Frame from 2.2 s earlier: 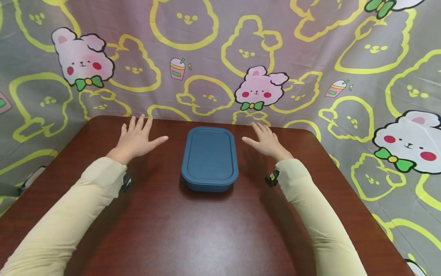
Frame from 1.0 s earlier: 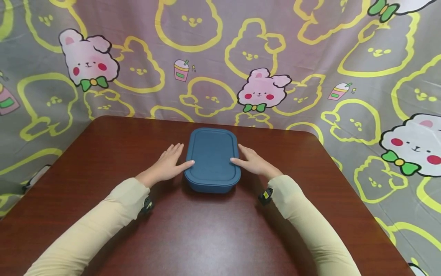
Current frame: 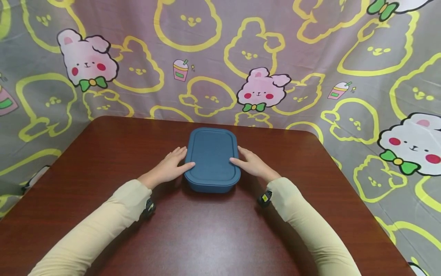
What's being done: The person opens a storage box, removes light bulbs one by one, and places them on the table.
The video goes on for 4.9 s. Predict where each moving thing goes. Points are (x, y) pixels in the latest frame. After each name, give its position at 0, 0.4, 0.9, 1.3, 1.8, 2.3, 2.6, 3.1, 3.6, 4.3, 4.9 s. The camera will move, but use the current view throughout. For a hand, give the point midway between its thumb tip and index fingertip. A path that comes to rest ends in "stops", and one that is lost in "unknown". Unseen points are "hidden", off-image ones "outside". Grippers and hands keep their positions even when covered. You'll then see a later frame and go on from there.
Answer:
blue storage box lid: (212, 156) (212, 153) (212, 150) (211, 149) (194, 142) (165, 139) (150, 142) (140, 155) (142, 163) stops

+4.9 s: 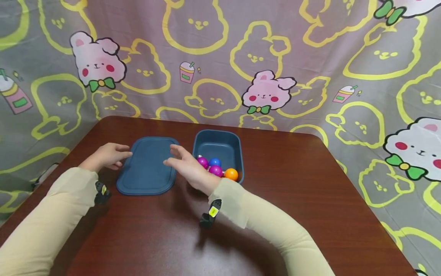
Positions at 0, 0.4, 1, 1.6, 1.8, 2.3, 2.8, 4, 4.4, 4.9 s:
purple light bulb: (215, 172) (215, 172) (215, 172) (215, 172) (214, 173) (214, 175) (214, 175) (253, 141) (264, 145) (266, 154)
left hand: (129, 151) (157, 141) (192, 159) (195, 168) stops
right hand: (166, 153) (193, 140) (215, 158) (212, 169) (211, 171) (210, 175) (211, 175) (253, 139) (266, 143) (266, 151)

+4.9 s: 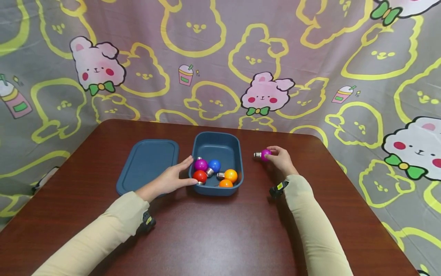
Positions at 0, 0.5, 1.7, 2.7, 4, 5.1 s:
right hand: (266, 153) (266, 154) (266, 153) (256, 137) (211, 163) (211, 165)

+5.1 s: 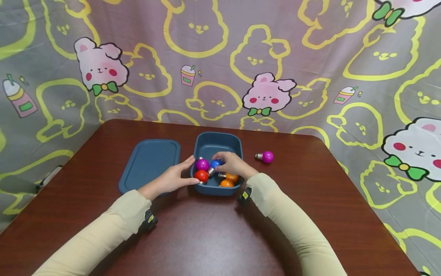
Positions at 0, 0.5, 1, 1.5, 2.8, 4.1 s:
blue light bulb: (216, 165) (228, 152) (254, 140) (278, 141) (286, 158) (286, 158)
right hand: (213, 165) (226, 152) (253, 138) (278, 139) (285, 156) (292, 146)

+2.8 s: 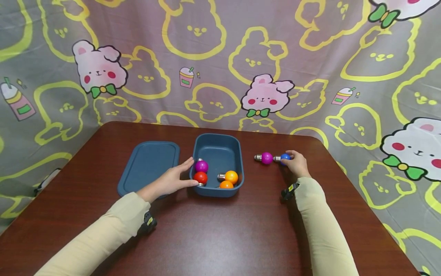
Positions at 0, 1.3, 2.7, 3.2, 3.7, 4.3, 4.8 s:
red light bulb: (201, 178) (201, 178) (201, 178) (201, 178) (200, 177) (203, 176) (219, 162)
right hand: (284, 156) (291, 147) (221, 154) (204, 171) (198, 179) (200, 176) (216, 160)

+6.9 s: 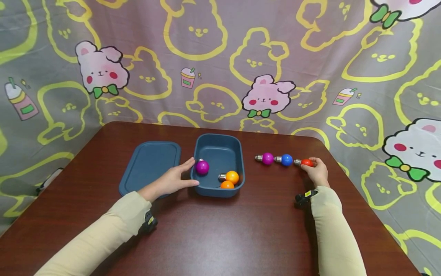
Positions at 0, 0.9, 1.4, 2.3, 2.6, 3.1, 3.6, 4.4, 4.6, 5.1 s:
right hand: (307, 162) (308, 162) (309, 161) (310, 161) (310, 161) (310, 160) (312, 159) (280, 130) (256, 137) (222, 164)

